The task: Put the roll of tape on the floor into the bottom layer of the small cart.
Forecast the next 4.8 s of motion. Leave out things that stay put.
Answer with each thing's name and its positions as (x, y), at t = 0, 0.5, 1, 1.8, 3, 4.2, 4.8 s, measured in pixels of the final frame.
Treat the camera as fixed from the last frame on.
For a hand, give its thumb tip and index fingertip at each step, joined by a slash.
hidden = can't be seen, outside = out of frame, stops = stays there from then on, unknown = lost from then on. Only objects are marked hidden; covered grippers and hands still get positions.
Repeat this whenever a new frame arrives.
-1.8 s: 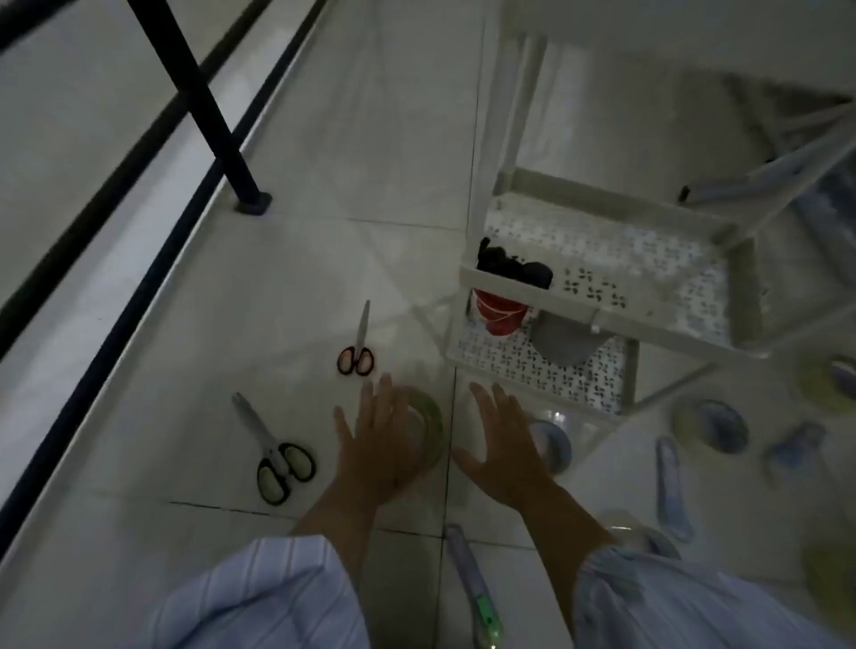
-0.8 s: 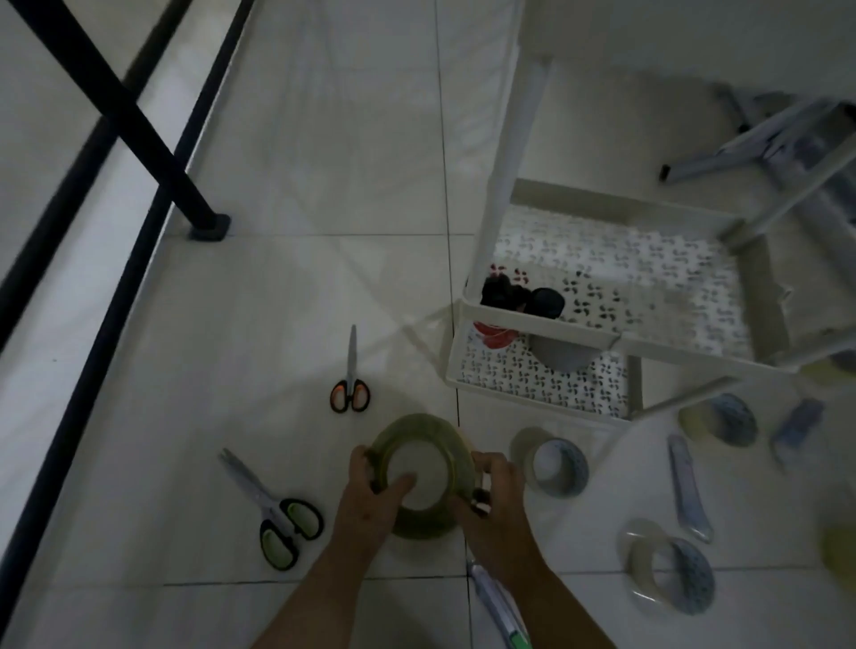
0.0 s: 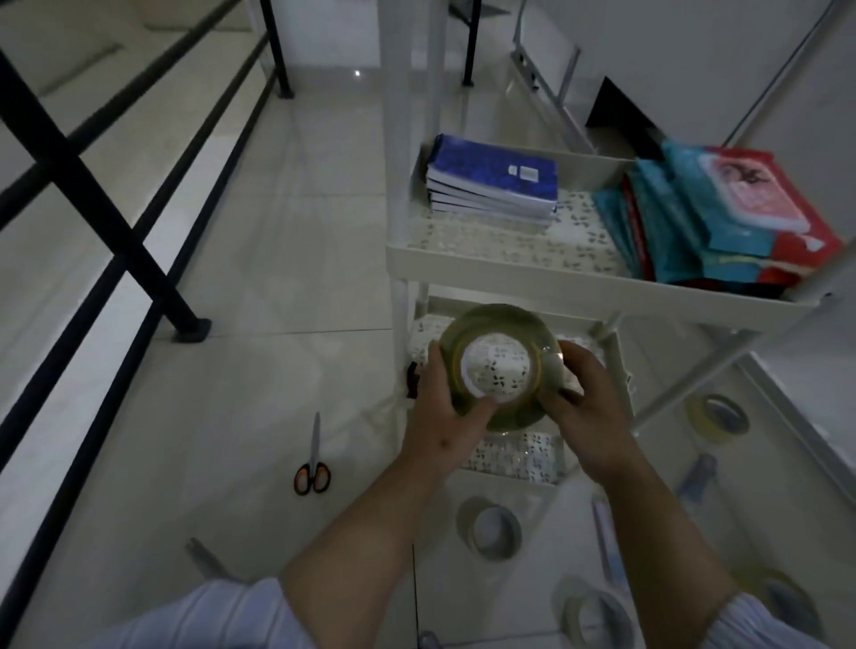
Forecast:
yellow and black tape roll: (500, 367) (485, 326) (464, 328) (458, 335) (453, 341) stops
thick yellowish tape roll: (782, 602) (782, 602) (782, 602) (782, 602) (782, 602) (745, 598) (648, 499)
left hand: (502, 395)/(451, 335) (485, 327)/(449, 295) (490, 338)/(434, 296) (471, 360)/(436, 313) (570, 601)/(573, 544) outside/(751, 592) (645, 548)/(644, 505)
right hand: (535, 386)/(541, 344) (515, 338)/(524, 303) (501, 347)/(494, 313) (491, 348)/(490, 309) (603, 600)/(619, 557) (777, 625)/(800, 610) (686, 548)/(732, 513)

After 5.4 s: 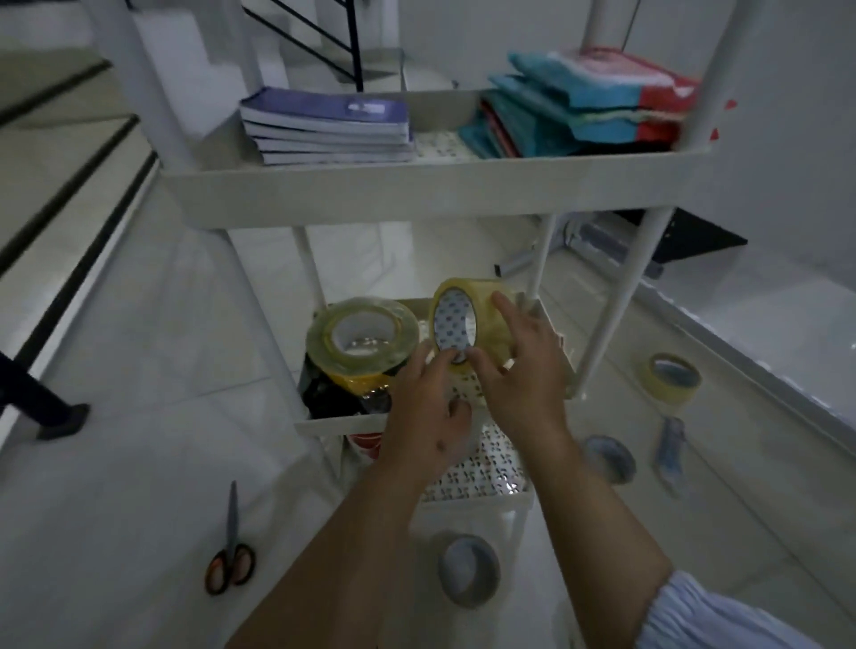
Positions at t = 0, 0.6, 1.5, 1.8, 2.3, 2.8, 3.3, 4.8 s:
thick yellowish tape roll: (471, 322) (432, 312) stops
smaller yellowish tape roll: (670, 377) (670, 377) (670, 377) (670, 377) (670, 377) (670, 377) (672, 378) (659, 436)
left hand: (460, 398)/(463, 351) (454, 368)/(454, 316) (439, 356)/(434, 299) (451, 380)/(449, 313) (696, 448)/(685, 383) (727, 391)/(695, 357) (677, 391)/(661, 371) (652, 496)/(671, 432)
right hand: (468, 342)/(495, 292) (447, 321)/(449, 284) (461, 340)/(462, 290) (499, 352)/(507, 295) (708, 395)/(702, 349) (727, 390)/(733, 361) (690, 386)/(696, 375) (659, 505)/(702, 392)

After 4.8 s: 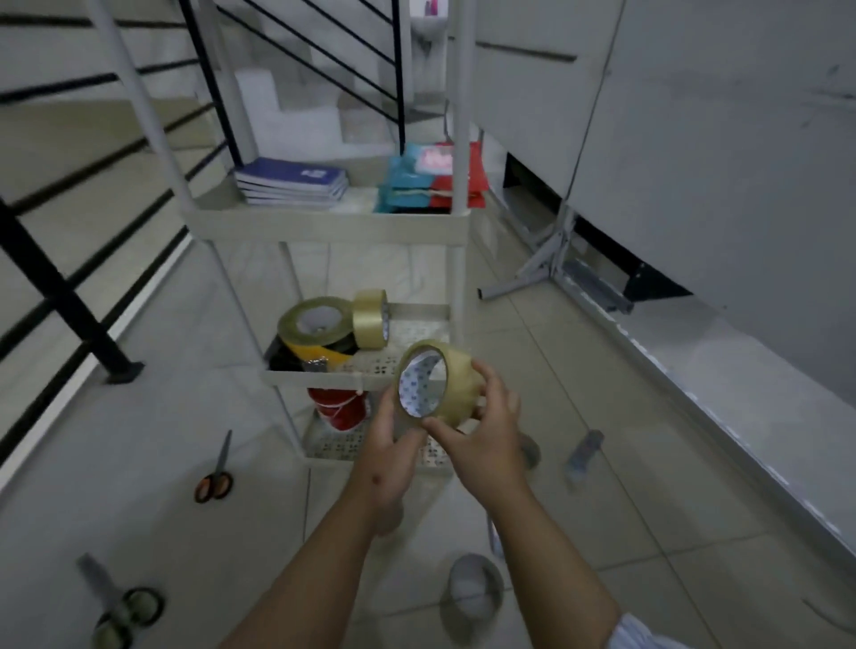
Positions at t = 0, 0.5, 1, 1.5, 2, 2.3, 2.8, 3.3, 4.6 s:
smaller yellowish tape roll: (439, 383) (407, 320) (403, 313) (398, 311) stops
whitish clear tape roll: (389, 515) (389, 515) (389, 515) (389, 515) (389, 515) (389, 515) (374, 510) (371, 427) (423, 306)
left hand: (425, 416)/(427, 373) (371, 320)/(374, 301) (373, 329)/(363, 305) (373, 318)/(360, 292) (362, 416)/(358, 388) (370, 511)/(347, 474) (381, 540)/(355, 494) (385, 462)/(353, 407) (406, 342)/(412, 315)
right hand: (421, 418)/(466, 357) (379, 334)/(424, 296) (389, 327)/(413, 288) (388, 329)/(405, 291) (385, 411)/(383, 375) (388, 500)/(393, 468) (385, 521)/(392, 490) (380, 443)/(377, 404) (433, 302)/(431, 287)

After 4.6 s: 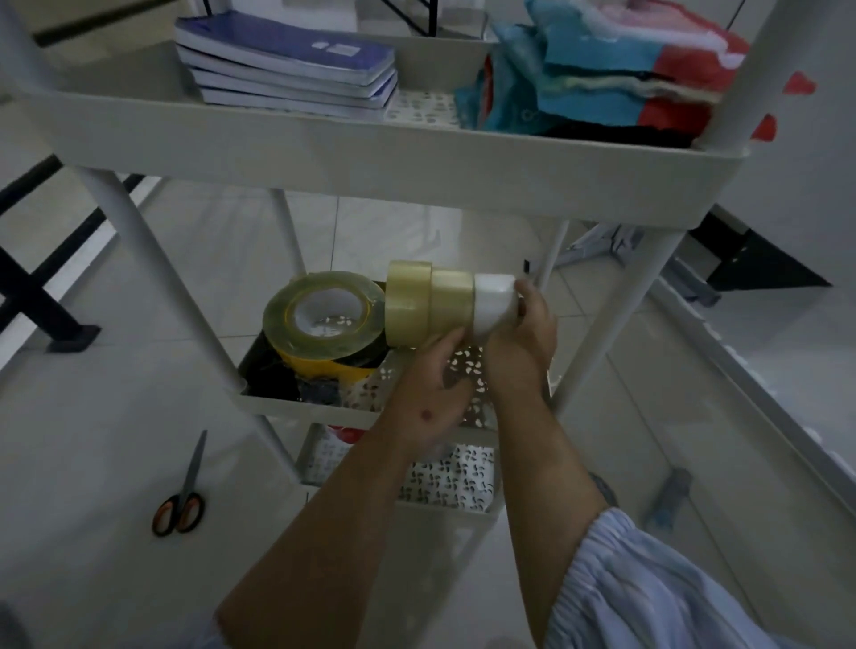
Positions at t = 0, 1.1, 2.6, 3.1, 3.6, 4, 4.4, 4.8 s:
pale clear tape roll: (580, 511) (580, 511) (556, 587) (428, 394) (417, 360) (420, 367) (417, 375) (409, 371)
left hand: (472, 369)/(482, 323) (568, 585)/(564, 505) outside/(510, 549) (414, 448)/(403, 354) (413, 376)/(380, 313) (409, 390)/(384, 323) (407, 399)/(389, 340) (410, 458)/(377, 393)
right hand: (515, 303)/(511, 277) (584, 554)/(587, 483) (589, 617)/(602, 554) (434, 441)/(461, 360) (409, 378)/(425, 335) (409, 397)/(430, 344) (416, 408)/(438, 355) (459, 473)/(467, 419)

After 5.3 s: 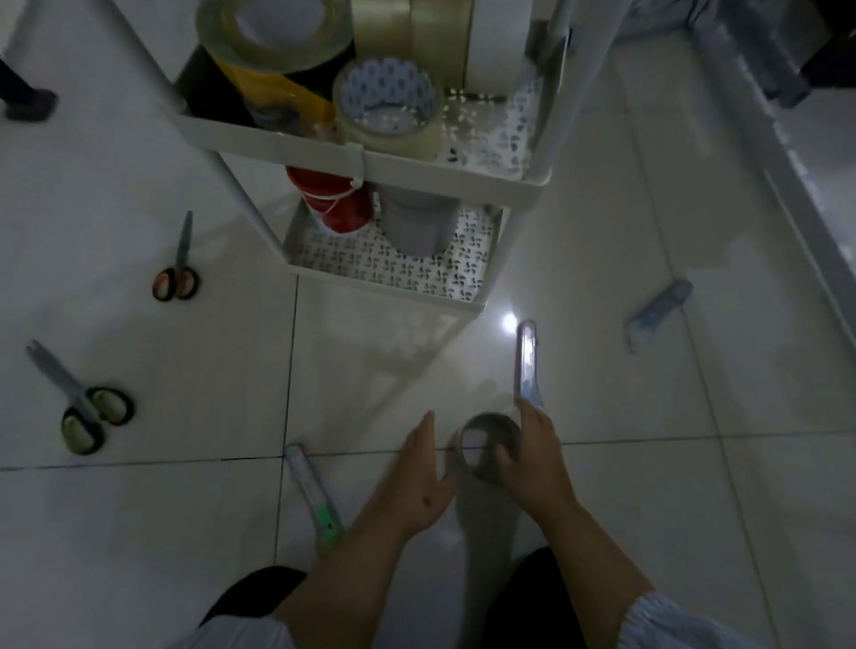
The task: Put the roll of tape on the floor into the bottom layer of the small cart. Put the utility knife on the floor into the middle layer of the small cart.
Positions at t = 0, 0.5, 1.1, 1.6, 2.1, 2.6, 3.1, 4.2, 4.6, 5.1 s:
thin clear tape roll: (488, 447) (470, 381) (473, 105) (488, 89) (505, 90) (496, 125) stops
green utility knife: (314, 496) (314, 496) hidden hidden hidden hidden hidden (286, 470) (265, 375) hidden
left hand: (457, 464)/(424, 410) (459, 421)/(454, 368) (456, 157)/(448, 51) (463, 130)/(453, 38) (477, 122)/(480, 108) (473, 151)/(447, 69) (431, 251)/(404, 178) (312, 478)/(316, 452) (274, 393)/(262, 341) unknown
right hand: (497, 446)/(514, 399) (480, 400)/(485, 353) (467, 172)/(490, 90) (480, 135)/(479, 93) (547, 167)/(587, 83) (516, 184)/(542, 113) (510, 278)/(558, 214) (312, 494)/(290, 477) (282, 398)/(264, 357) unknown

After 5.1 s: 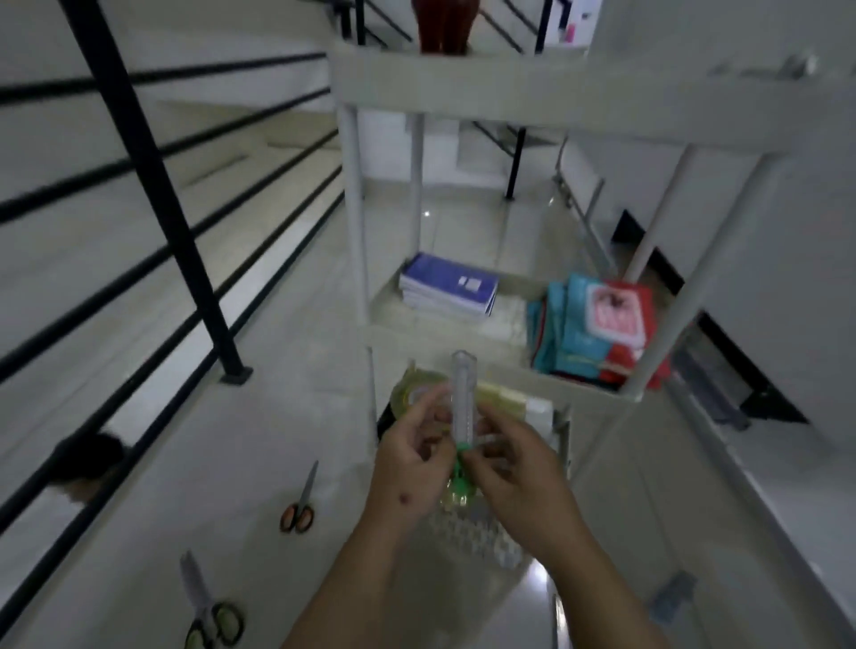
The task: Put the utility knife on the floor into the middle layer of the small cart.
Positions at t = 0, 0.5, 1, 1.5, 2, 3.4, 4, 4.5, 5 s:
green utility knife: (463, 426) (516, 301) (521, 319) (522, 325) (521, 331) (521, 331) (521, 331) (521, 331) hidden
blue utility knife: outside outside outside outside outside (570, 630) (518, 579) (505, 411) (519, 304)
left hand: (447, 437)/(455, 384) (493, 304)/(511, 303) (500, 323)/(512, 330) (509, 319)/(513, 306) (556, 485)/(558, 450) (567, 646)/(569, 637) (532, 620)/(504, 558) (519, 465)/(510, 403) (510, 329)/(524, 323)
right hand: (458, 445)/(451, 403) (496, 330)/(490, 299) (507, 342)/(517, 329) (522, 330)/(520, 311) (577, 523)/(569, 483) outside/(564, 638) (529, 636)/(524, 586) (498, 479)/(504, 425) (499, 336)/(493, 320)

